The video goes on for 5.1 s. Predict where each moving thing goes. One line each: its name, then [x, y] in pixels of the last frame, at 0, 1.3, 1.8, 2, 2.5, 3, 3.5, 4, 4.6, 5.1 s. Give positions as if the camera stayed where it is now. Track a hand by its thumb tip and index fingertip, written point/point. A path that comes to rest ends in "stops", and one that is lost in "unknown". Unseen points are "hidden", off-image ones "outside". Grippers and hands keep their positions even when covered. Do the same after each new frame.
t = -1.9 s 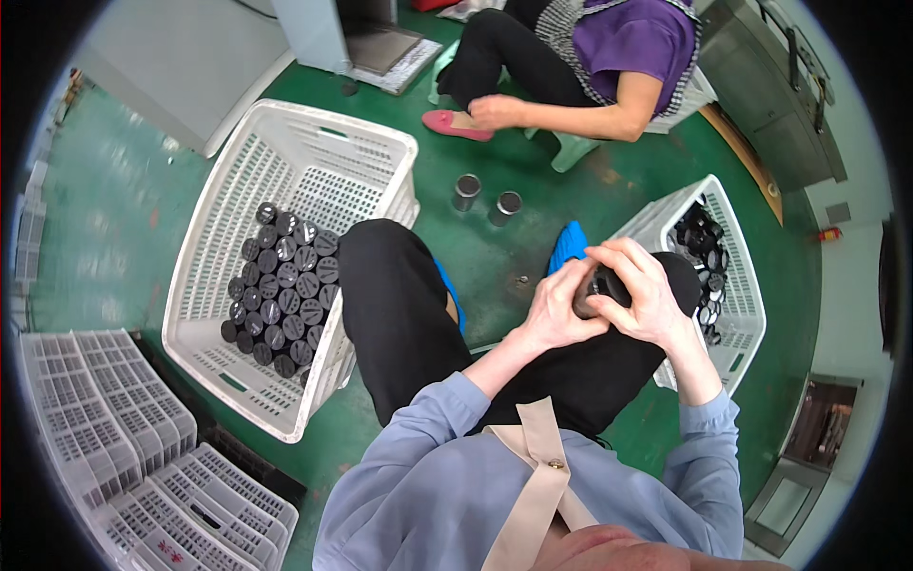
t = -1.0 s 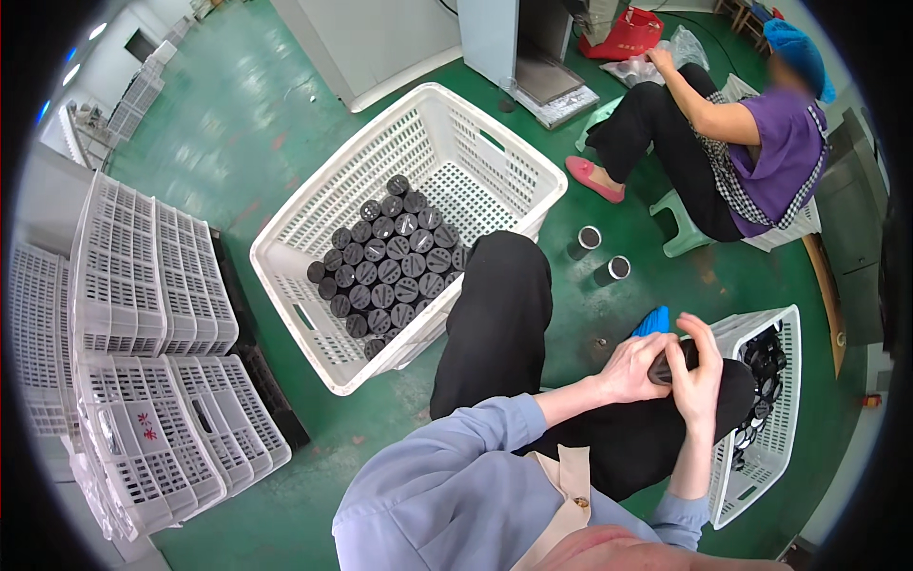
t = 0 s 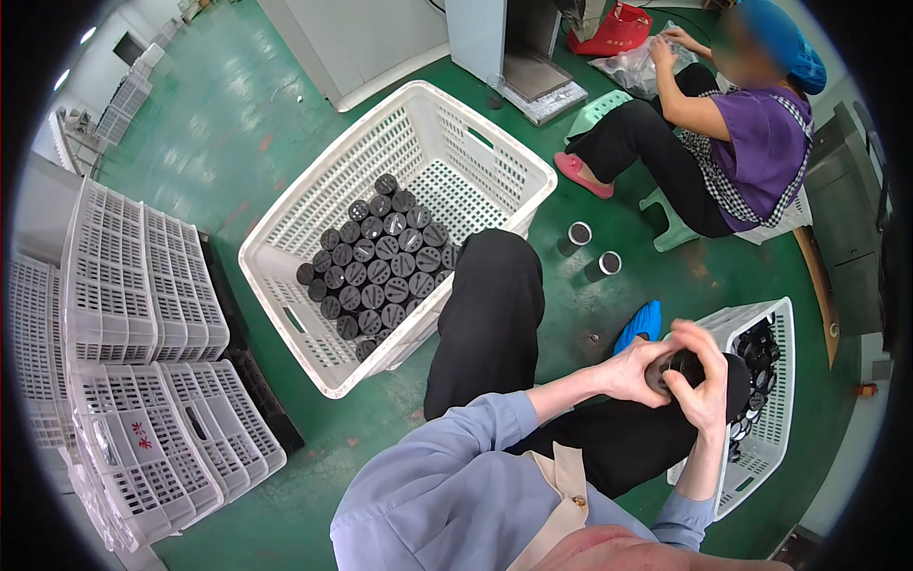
filled clear jar with black lid: [673, 373] [664, 364] [665, 373] [672, 388] [667, 388] [661, 403] [667, 385] [680, 354] [455, 173] [469, 225]
left hand: [664, 398]/[682, 354] [660, 382]/[671, 341] [656, 397]/[671, 361] [664, 417]/[684, 372] [661, 415]/[677, 381] [652, 430]/[665, 405] [667, 413]/[670, 362] [682, 390]/[679, 327] [470, 181]/[440, 143] [471, 240]/[477, 214]
right hand: [669, 370]/[678, 340] [673, 340]/[679, 331] [666, 361]/[676, 335] [673, 367]/[677, 351] [660, 379]/[666, 357] [660, 392]/[665, 376] [673, 358]/[679, 352] [735, 366]/[740, 332] [753, 336]/[754, 327] [751, 332]/[750, 326]

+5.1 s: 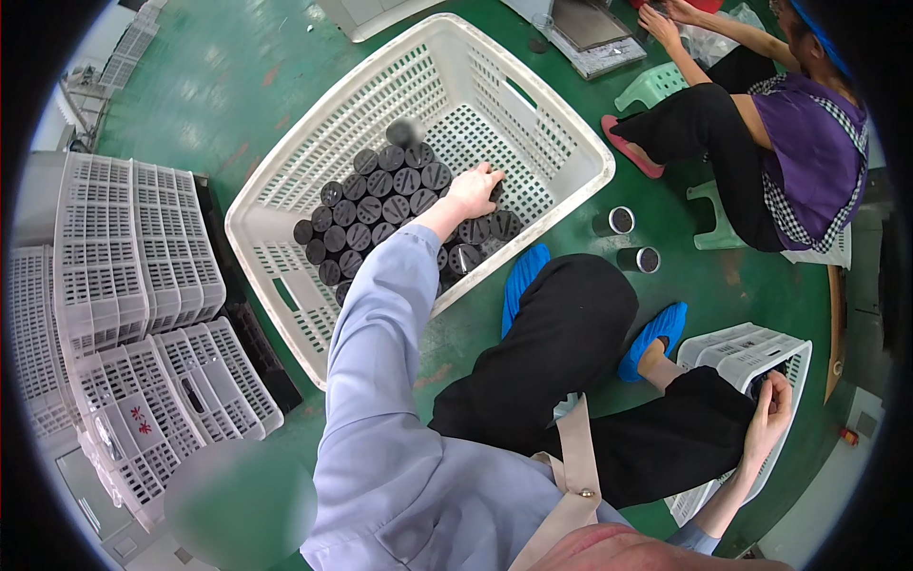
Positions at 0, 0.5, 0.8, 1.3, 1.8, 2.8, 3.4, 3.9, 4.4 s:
clear jar of dark contents: [639, 260] [639, 260] [639, 260] [639, 260] [640, 259] [734, 369] [693, 406] [685, 404] [677, 422]
black round lid: hidden hidden hidden hidden hidden [778, 420] [714, 404] [701, 399] [692, 422]
left hand: [492, 205]/[502, 176] [485, 194]/[491, 170] [681, 170]/[681, 148] [614, 309]/[612, 287] [613, 275]/[602, 225] [704, 362]/[713, 323] [676, 403]/[698, 356] [676, 414]/[696, 362] [673, 427]/[693, 381]
right hand: [771, 382]/[772, 374] [761, 381]/[761, 374] [762, 390]/[765, 382] [739, 394]/[743, 394] [713, 362]/[727, 357] [758, 436]/[798, 409] [692, 426]/[730, 377] [681, 406]/[707, 365] [677, 414]/[697, 401]

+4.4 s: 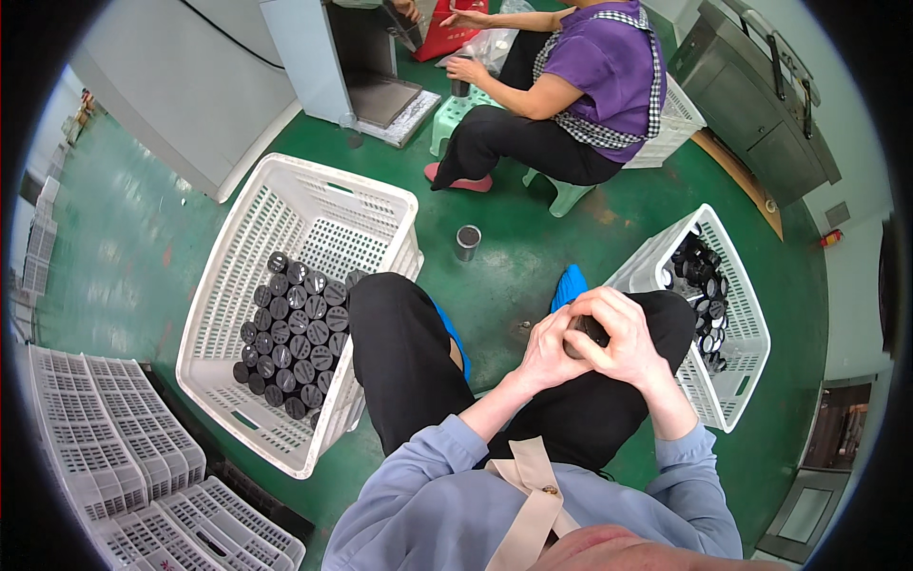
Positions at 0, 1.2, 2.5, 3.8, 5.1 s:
clear jar of dark contents: [578, 340] [588, 373] [583, 341] stops
black round lid: [592, 331] [610, 362] [602, 326] stops
left hand: [601, 352]/[585, 306] [606, 396]/[612, 356] [609, 356]/[589, 318] [594, 355]/[576, 318] [599, 355]/[586, 320]
right hand: [572, 334]/[582, 313] [584, 369]/[592, 360] [585, 313]/[587, 310] [583, 304]/[585, 309] [583, 336]/[582, 311]

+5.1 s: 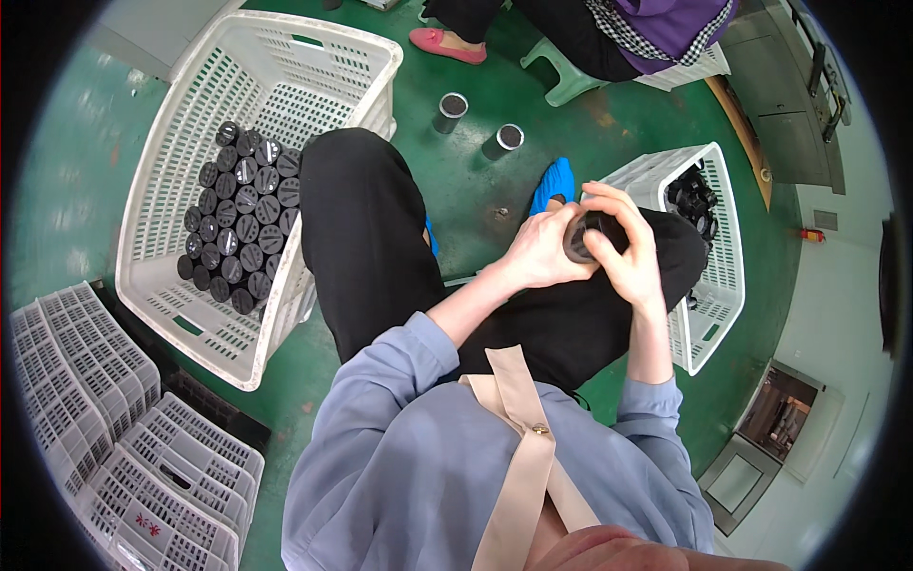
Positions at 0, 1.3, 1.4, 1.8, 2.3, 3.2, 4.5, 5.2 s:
clear jar of dark contents: [581, 240] [587, 301] [591, 296] [578, 244] [608, 264] [564, 251] [594, 273] [630, 318]
black round lid: [603, 233] [628, 277] [629, 274] [599, 232] [642, 246] [584, 238] [623, 254] [684, 319]
left hand: [593, 261]/[583, 218] [606, 325]/[607, 297] [611, 323]/[617, 288] [594, 270]/[575, 226] [601, 316]/[612, 267] [578, 276]/[556, 239] [598, 294]/[595, 243] [622, 340]/[640, 282]
right hand: [587, 236]/[590, 207] [610, 274]/[611, 269] [612, 261]/[613, 266] [590, 205]/[588, 210] [634, 223]/[628, 225] [575, 200]/[577, 206] [605, 234]/[616, 228] [667, 292]/[674, 289]

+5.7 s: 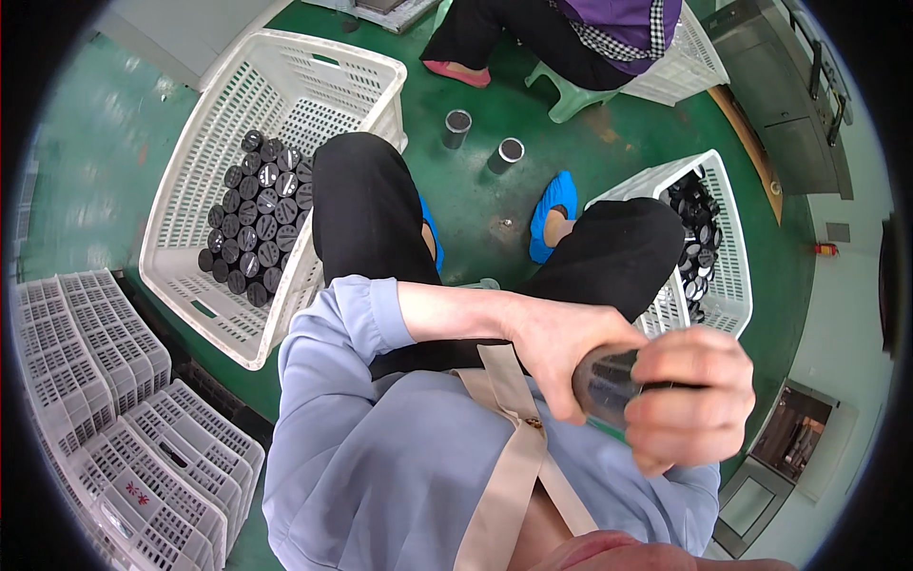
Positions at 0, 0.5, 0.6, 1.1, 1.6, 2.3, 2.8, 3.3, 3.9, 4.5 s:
clear jar of dark contents: [609, 385] [616, 263] [615, 257] [581, 330] [590, 260] [563, 299] [553, 259] [549, 249] [565, 263] [563, 279]
black round lid: [668, 393] [656, 255] [654, 246] [632, 323] [631, 245] [600, 286] [602, 243] [592, 231] [605, 235] [593, 244]
left hand: [575, 425]/[637, 391] [624, 295]/[624, 233] [624, 280]/[618, 220] [573, 371]/[598, 339] [597, 309]/[598, 238] [571, 335]/[599, 272] [567, 295]/[573, 247] [563, 283]/[568, 239] [582, 293]/[583, 258] [580, 306]/[576, 270]
right hand: [634, 424]/[640, 428] [633, 251]/[650, 210] [633, 226]/[642, 209] [616, 337]/[616, 322] [612, 285]/[632, 202] [578, 307]/[568, 262] [579, 256]/[576, 217] [563, 243]/[568, 210] [586, 238]/[584, 217] [575, 231]/[568, 237]

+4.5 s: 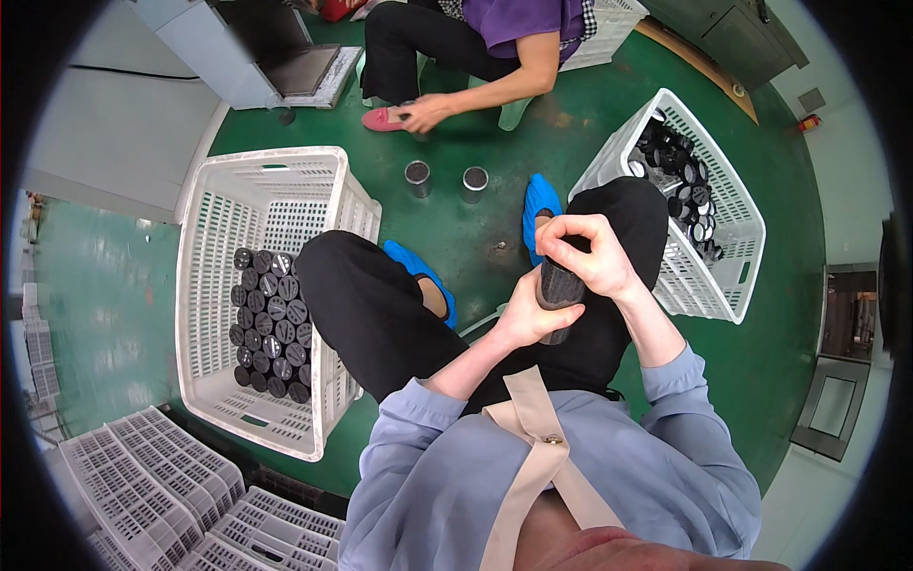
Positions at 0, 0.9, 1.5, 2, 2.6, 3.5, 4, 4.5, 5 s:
clear jar of dark contents: [559, 288] [264, 216] [314, 248] hidden hidden hidden hidden hidden hidden
black round lid: [568, 250] [261, 207] [314, 244] hidden hidden hidden hidden hidden hidden
clear jar of dark contents: [474, 184] [474, 184] [474, 184] [474, 184] [474, 184] [474, 184] [474, 187] [484, 175] [552, 197]
black round lid: hidden hidden hidden hidden hidden [653, 168] [657, 208] [668, 185] [627, 169]
left hand: [582, 308]/[569, 274] [278, 205]/[248, 199] [316, 256]/[313, 234] [347, 146]/[350, 124] [531, 267]/[540, 252] [475, 227]/[449, 211] [486, 203]/[455, 189] [499, 189]/[474, 173] [571, 224]/[543, 180]
right hand: [546, 245]/[543, 253] [602, 143]/[594, 132] [590, 159]/[585, 149] [571, 168]/[570, 156] [679, 224]/[681, 224] [659, 164]/[657, 156] [664, 198]/[645, 197] [684, 172]/[663, 165] [658, 137]/[601, 137]

